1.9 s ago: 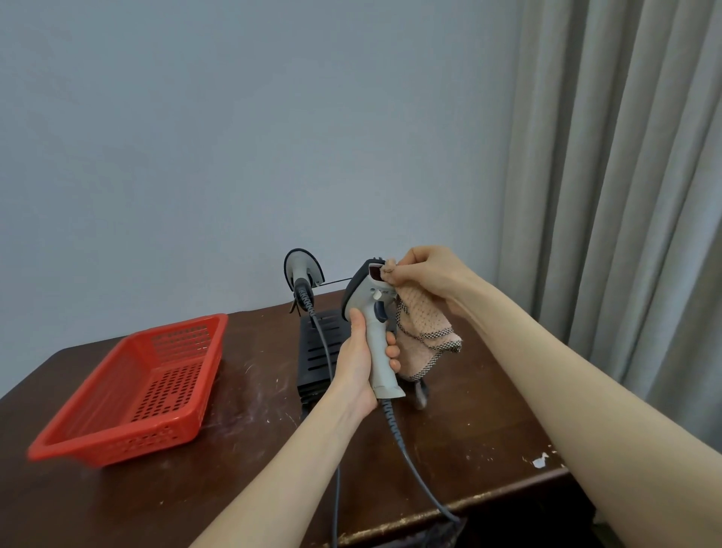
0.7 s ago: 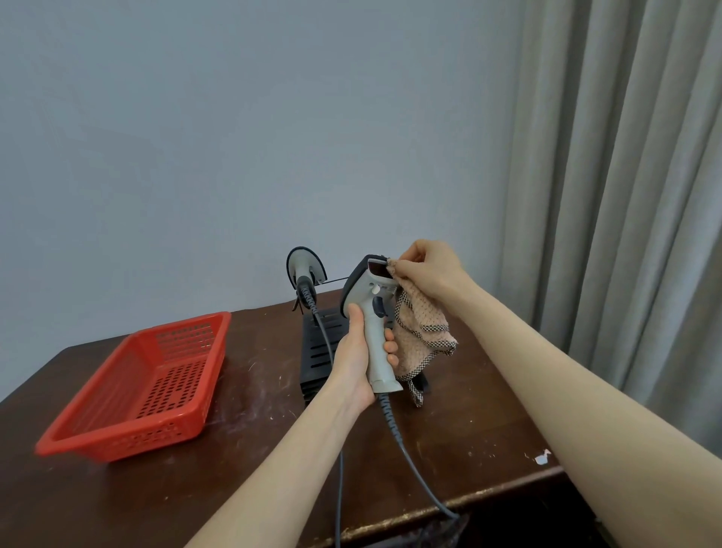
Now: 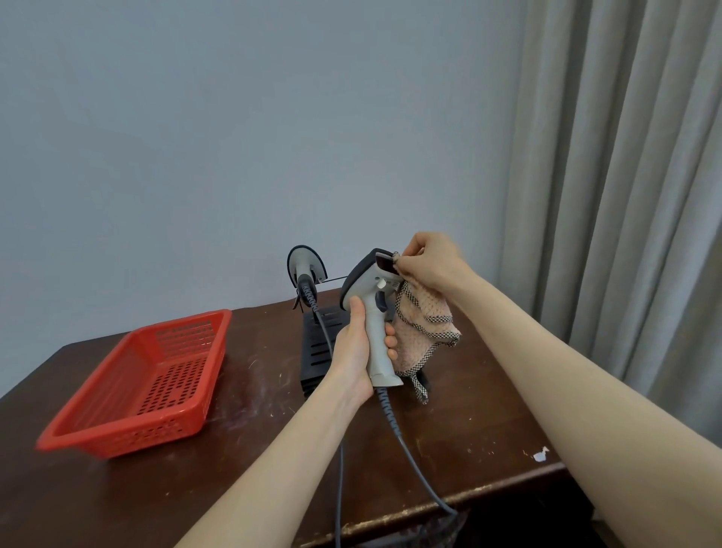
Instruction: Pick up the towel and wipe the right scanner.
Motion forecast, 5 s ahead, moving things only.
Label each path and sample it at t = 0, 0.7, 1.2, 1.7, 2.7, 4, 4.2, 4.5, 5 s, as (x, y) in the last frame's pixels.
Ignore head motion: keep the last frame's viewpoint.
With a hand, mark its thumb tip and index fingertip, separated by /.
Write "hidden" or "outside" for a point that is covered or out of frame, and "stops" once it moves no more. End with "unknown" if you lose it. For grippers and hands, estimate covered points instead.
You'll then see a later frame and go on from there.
right hand: (397, 261)/(405, 262) (384, 261)/(395, 264) (406, 251)/(417, 263) (393, 253)/(406, 263) (394, 261)/(407, 267) (402, 268)/(417, 274) (411, 259)/(427, 266) (399, 262)/(413, 268) (392, 262)/(408, 265)

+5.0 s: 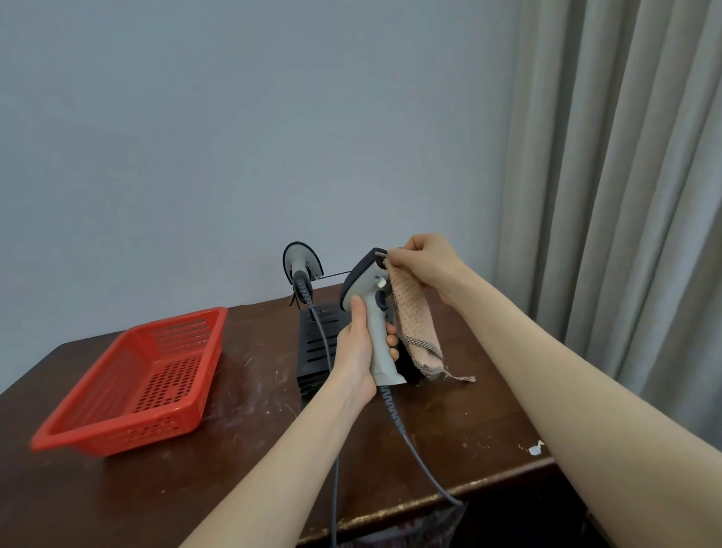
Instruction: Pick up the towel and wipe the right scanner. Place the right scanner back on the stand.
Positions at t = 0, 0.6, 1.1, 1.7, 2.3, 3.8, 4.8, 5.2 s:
light gray barcode scanner: (369, 302) (370, 305) (368, 302) (369, 285) (373, 253) (366, 233) (366, 247) (367, 251)
peach towel with checkered edge: (415, 322) (416, 323) (421, 325) (442, 331) (459, 391) stops
left hand: (362, 294)/(393, 324) (362, 297)/(394, 323) (359, 294)/(392, 321) (361, 278)/(384, 305) (374, 256)/(377, 254) (375, 283)/(362, 284) (373, 285)/(367, 287) (374, 283)/(370, 288)
right hand: (387, 257)/(403, 260) (386, 265)/(403, 268) (390, 260)/(406, 264) (437, 246)/(439, 253) (404, 243)/(400, 265) (372, 235)/(377, 233) (371, 252)/(376, 250) (370, 262)/(374, 261)

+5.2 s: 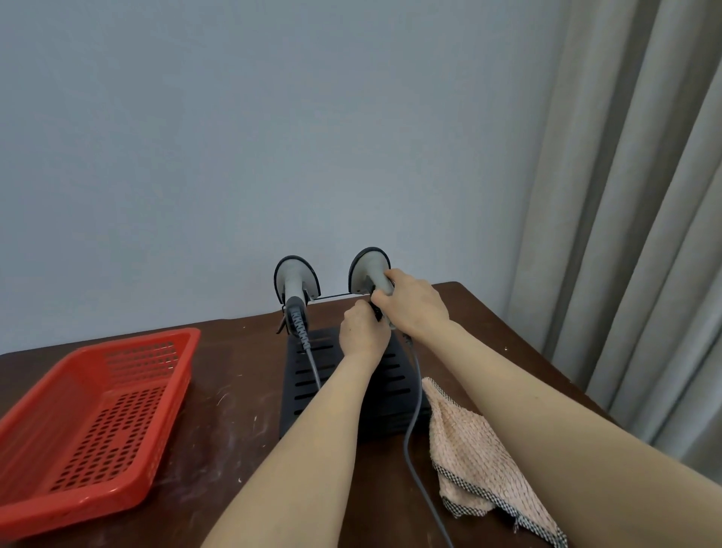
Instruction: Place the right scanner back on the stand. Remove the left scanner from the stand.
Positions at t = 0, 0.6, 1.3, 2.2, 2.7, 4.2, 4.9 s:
light gray barcode scanner: (376, 276) (375, 275) (361, 273) (377, 271) (379, 271) (384, 277) (384, 277)
gray barcode scanner with dark handle end: (294, 285) (294, 285) (294, 285) (294, 285) (294, 285) (291, 283) (287, 257)
left hand: (380, 312)/(374, 316) (379, 314)/(373, 317) (370, 318)/(361, 312) (337, 302)/(335, 277) (338, 306)/(339, 283) (303, 327)/(299, 327) (298, 332)/(279, 320)
right hand: (379, 290)/(383, 288) (382, 291)/(384, 290) (370, 286)/(375, 295) (373, 286)/(386, 278) (379, 294)/(392, 281) (276, 301)/(303, 284) (295, 277)/(295, 282)

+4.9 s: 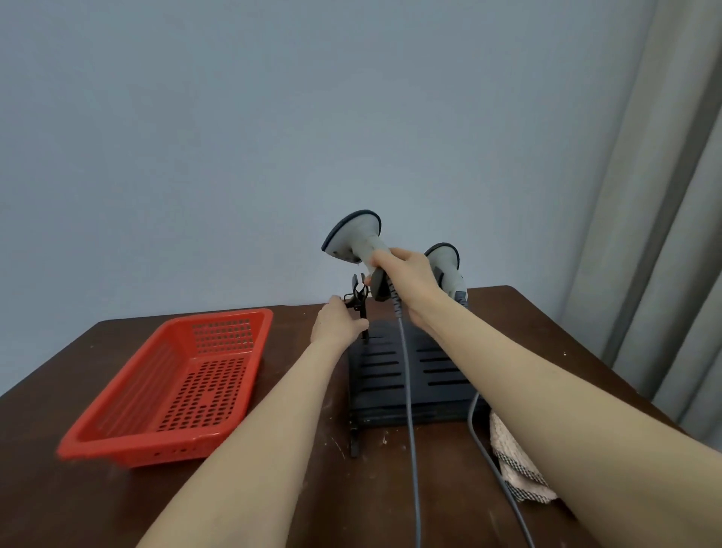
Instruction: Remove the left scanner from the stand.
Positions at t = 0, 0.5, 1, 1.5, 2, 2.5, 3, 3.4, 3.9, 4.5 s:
gray barcode scanner with dark handle end: (367, 246) (377, 281) (389, 334) (406, 339) (405, 347) (405, 349) (398, 350) (390, 356) (390, 355) (387, 346)
left hand: (363, 319)/(343, 307) (357, 277)/(372, 294) (388, 315)/(386, 338) (341, 373)/(345, 356) (279, 369)/(285, 359) (275, 370)/(282, 360) (234, 317)/(288, 333) (227, 300)/(294, 323) (234, 297)/(299, 323) (348, 391)/(367, 387)
right hand: (373, 265)/(371, 270) (407, 306)/(389, 312) (377, 311)/(363, 368) (384, 313)/(368, 352) (379, 324)/(382, 362) (381, 326)/(384, 366) (375, 333)/(361, 363) (360, 341)/(369, 375) (360, 339)/(369, 373) (377, 309)/(361, 355)

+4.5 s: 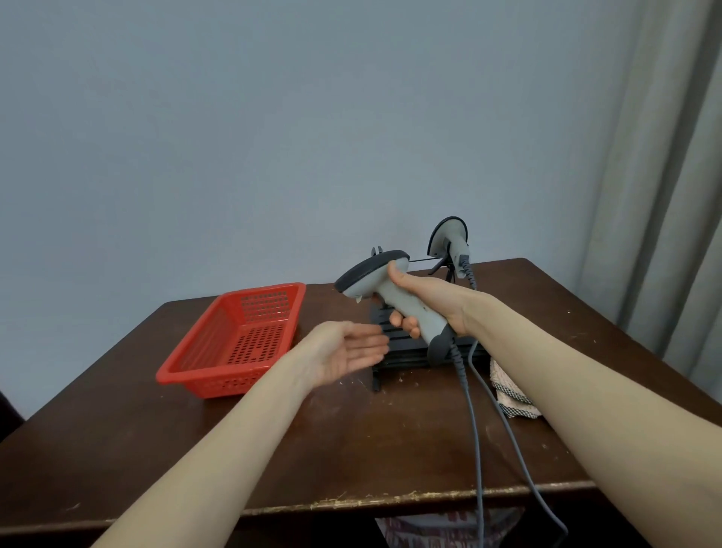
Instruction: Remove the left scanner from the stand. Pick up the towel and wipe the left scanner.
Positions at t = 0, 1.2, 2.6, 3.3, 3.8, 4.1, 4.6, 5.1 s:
gray barcode scanner with dark handle end: (394, 294) (443, 295) (408, 277) (409, 275) (410, 279) (415, 283) (411, 290) (410, 286)
peach towel with checkered edge: (512, 393) (544, 393) (451, 300) (454, 306) (488, 321) (457, 301) (461, 317) (470, 328)
left hand: (366, 334)/(382, 333) (431, 283)/(462, 298) (414, 278)/(435, 281) (418, 274)/(434, 279) (398, 277)/(429, 279) (407, 266)/(442, 277) (400, 263)/(438, 282) (404, 268)/(425, 292)
right hand: (383, 263)/(375, 304) (524, 387)/(527, 374) (419, 277)/(417, 259) (422, 276)/(412, 264) (442, 288)/(453, 305) (422, 260)/(425, 255) (415, 273)/(421, 275) (418, 299)/(426, 302)

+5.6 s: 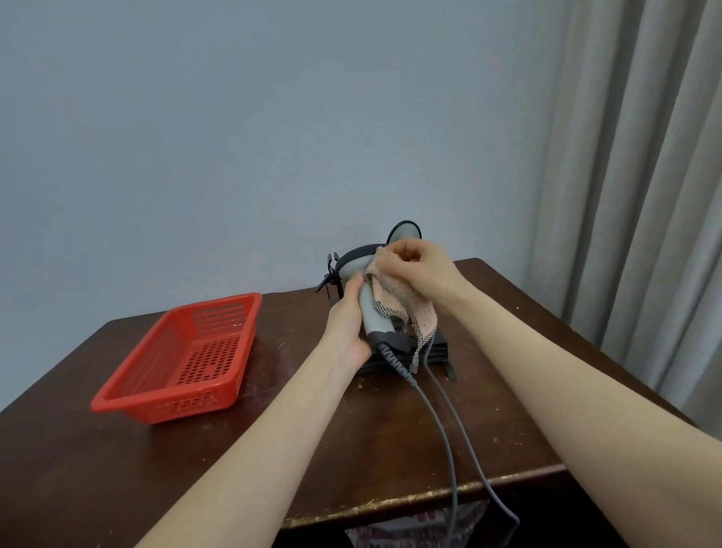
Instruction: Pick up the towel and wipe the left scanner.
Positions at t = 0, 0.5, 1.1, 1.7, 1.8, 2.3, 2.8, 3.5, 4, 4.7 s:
gray barcode scanner with dark handle end: (368, 292) (366, 293) (362, 293) (359, 291) (358, 291) (360, 287) (380, 267) (364, 253) (365, 253) (367, 278)
peach towel with checkered edge: (404, 303) (399, 307) (393, 311) (391, 312) (403, 336) (400, 308) (413, 324) (364, 278) (373, 289) (424, 318)
left hand: (370, 273)/(388, 282) (360, 272)/(387, 279) (351, 275)/(384, 283) (350, 273)/(379, 286) (349, 273)/(375, 293) (356, 280)/(369, 286) (395, 286)/(384, 274) (395, 311)/(394, 297) (390, 316)/(394, 299) (381, 288)/(387, 294)
right hand: (376, 259)/(378, 259) (364, 260)/(370, 262) (365, 282)/(364, 276) (361, 287)/(364, 282) (361, 304)/(368, 305) (381, 259)/(384, 266) (382, 272)/(385, 272) (370, 290)/(364, 302) (369, 296)/(365, 306) (401, 271)/(392, 263)

